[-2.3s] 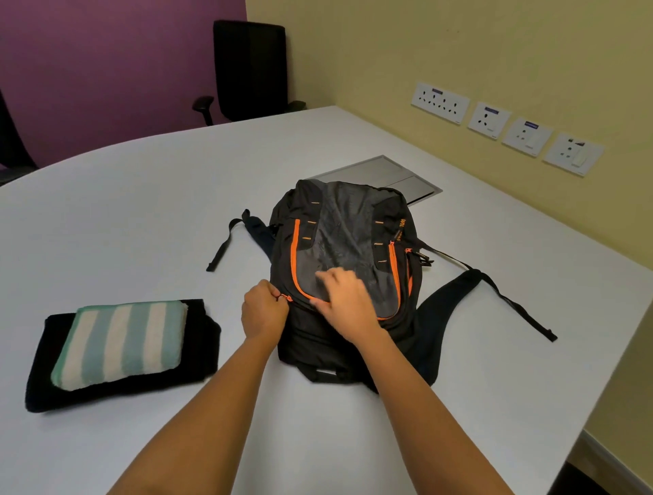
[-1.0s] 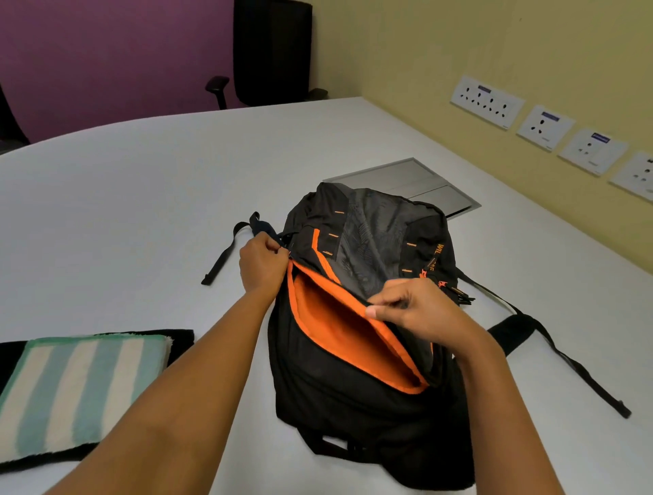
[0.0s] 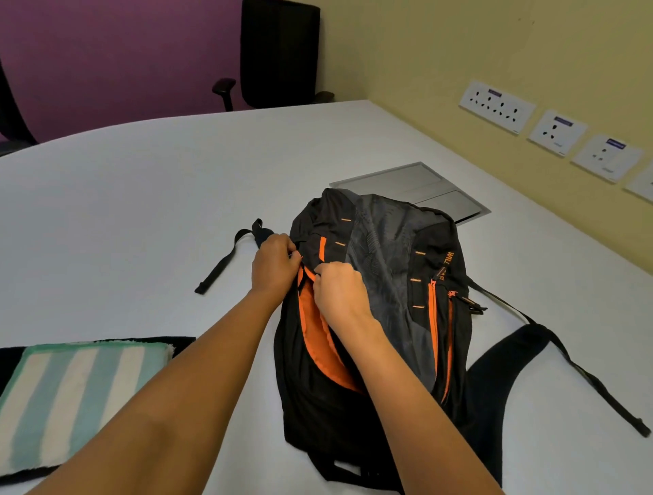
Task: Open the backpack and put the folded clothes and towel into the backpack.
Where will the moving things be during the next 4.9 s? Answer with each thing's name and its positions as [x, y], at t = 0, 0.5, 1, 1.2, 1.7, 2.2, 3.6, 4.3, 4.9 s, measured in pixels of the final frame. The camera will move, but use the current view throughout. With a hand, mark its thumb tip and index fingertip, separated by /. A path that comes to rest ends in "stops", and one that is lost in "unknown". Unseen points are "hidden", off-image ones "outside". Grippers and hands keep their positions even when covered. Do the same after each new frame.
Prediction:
black and grey backpack with orange trim: [375, 327] [373, 329] [374, 334] [372, 339] [365, 339] stops
stack of striped towel and folded black clothes: [77, 404] [77, 404] [77, 404] [77, 404] [77, 404] [84, 405] [128, 398] [209, 370] [468, 405]
left hand: [291, 250]/[292, 256] [280, 244]/[282, 248] [281, 313]/[283, 295] [272, 362]/[285, 341] [97, 403]/[102, 376] [49, 401]/outside [94, 349]/[90, 321] [172, 302]/[182, 269] [370, 410]/[373, 383]
right hand: [325, 273]/[321, 275] [328, 279]/[319, 276] [289, 346]/[287, 310] [281, 382]/[288, 333] [194, 400]/[224, 346] [41, 396]/[86, 328] [96, 382]/[123, 371] [201, 358]/[214, 335] [509, 396]/[476, 374]

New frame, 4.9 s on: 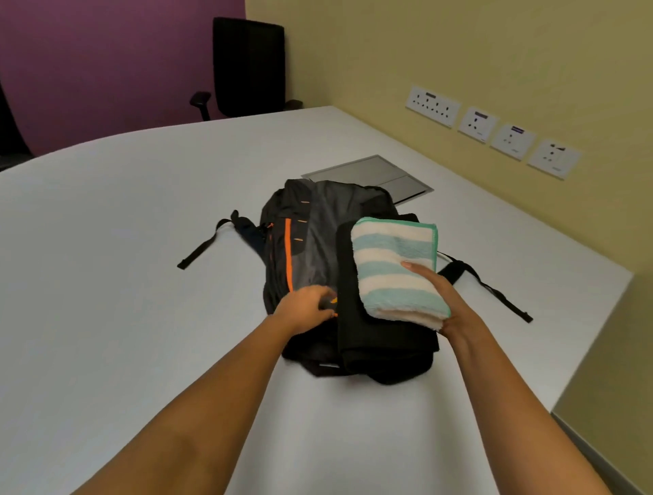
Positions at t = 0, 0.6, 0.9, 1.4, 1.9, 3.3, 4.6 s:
black and grey backpack with orange trim: [329, 267] [335, 270] [336, 272] [338, 266] [334, 274] [341, 262] [342, 267]
stack of striped towel and folded black clothes: [391, 289] [428, 308] [442, 307] [447, 334] [366, 268] [341, 255] hidden
left hand: [333, 309]/[336, 296] [348, 314]/[347, 309] [347, 294]/[346, 299] [343, 110]/[345, 122] [348, 106]/[346, 110] [354, 106]/[355, 115] [353, 287]/[353, 291]
right hand: [404, 268]/[391, 265] [449, 296]/[421, 290] [470, 297]/[437, 288] [489, 329]/[441, 308] [376, 256]/[361, 253] [326, 228]/[336, 215] [374, 220]/[375, 210]

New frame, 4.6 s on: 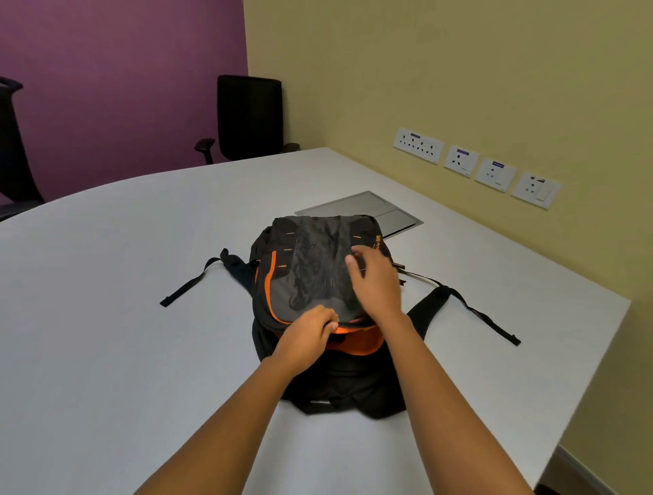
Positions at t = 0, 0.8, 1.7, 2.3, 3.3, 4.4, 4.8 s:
left hand: [334, 321]/[335, 325] [258, 272]/[260, 263] [255, 263]/[256, 262] [258, 266]/[259, 260] [247, 284]/[250, 289] [258, 343]/[261, 342] [259, 341]/[259, 339]
right hand: [351, 254]/[353, 245] [306, 269]/[314, 250] [307, 269]/[312, 253] [306, 270]/[312, 254] [303, 270]/[311, 253] [287, 337]/[289, 314] [274, 345]/[261, 330]

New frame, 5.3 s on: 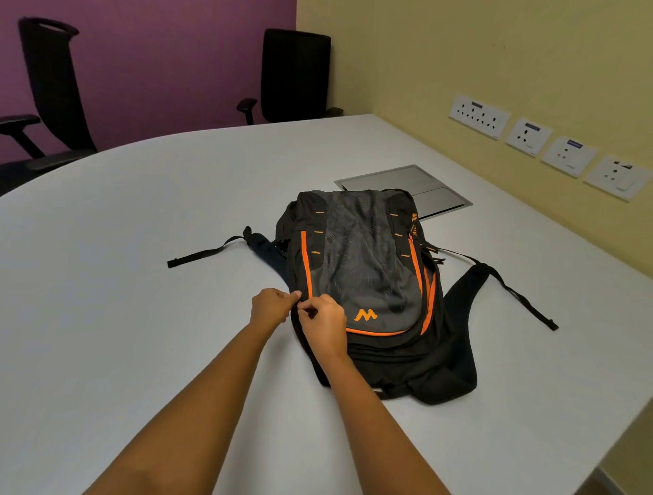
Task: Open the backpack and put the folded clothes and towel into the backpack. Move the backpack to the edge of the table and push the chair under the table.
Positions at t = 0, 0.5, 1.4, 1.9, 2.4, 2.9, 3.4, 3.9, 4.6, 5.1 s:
left hand: [298, 289]/[294, 305] [295, 292]/[294, 301] [354, 328]/[358, 320] [351, 325]/[350, 323] [354, 321]/[355, 317] [399, 325]/[398, 322] [386, 337]/[386, 333] [436, 317]/[422, 313] [427, 321]/[412, 319] [388, 265]/[386, 259]
right hand: [305, 308]/[302, 304] [328, 330]/[327, 325] [376, 334]/[377, 329] [408, 331]/[409, 326] [434, 325]/[434, 317] [448, 332]/[448, 324] [451, 293]/[454, 289] [457, 296]/[457, 289] [432, 241]/[431, 240] [402, 267]/[423, 255]

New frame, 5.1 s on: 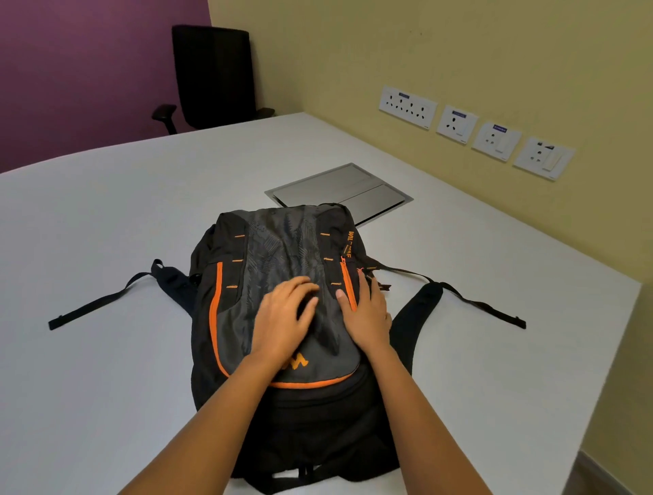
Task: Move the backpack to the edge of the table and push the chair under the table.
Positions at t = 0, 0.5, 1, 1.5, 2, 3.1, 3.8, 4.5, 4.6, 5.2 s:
black and grey backpack with orange trim: [293, 332] [291, 331] [321, 334] [413, 335] [440, 342] [509, 294] [518, 280] [526, 275] stops
left hand: [317, 298]/[317, 287] [259, 304]/[227, 289] [295, 301]/[275, 282] [396, 294]/[385, 272] [424, 362]/[408, 317] [499, 305]/[495, 278] [502, 287]/[499, 266] [491, 400]/[486, 370] [506, 415]/[500, 379] unknown
right hand: [339, 290]/[363, 271] [341, 309]/[376, 300] [377, 318]/[410, 310] [477, 340]/[514, 346] [504, 375]/[536, 371] [520, 317]/[552, 306] [533, 300]/[560, 290] [518, 405]/[536, 389] [546, 429]/[565, 417] unknown

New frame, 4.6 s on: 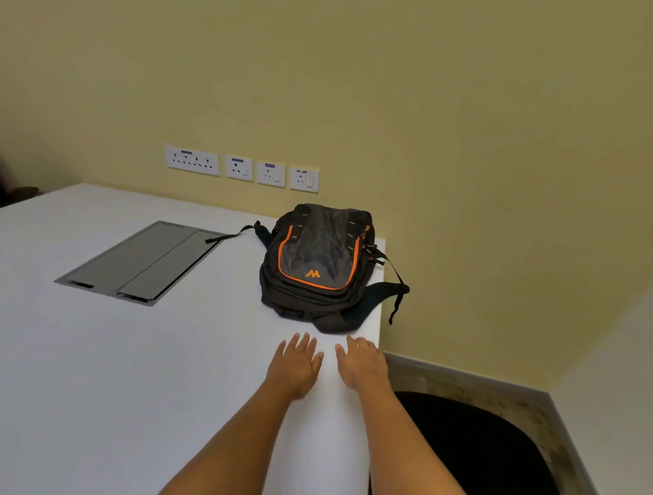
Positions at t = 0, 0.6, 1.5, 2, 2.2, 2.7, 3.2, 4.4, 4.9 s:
black office chair: [469, 449] [469, 449] outside outside outside hidden hidden outside outside
left hand: [318, 351]/[312, 332] [513, 461]/[482, 407] outside outside outside outside unknown
right hand: [340, 345]/[351, 333] [635, 490]/[634, 465] outside outside outside unknown

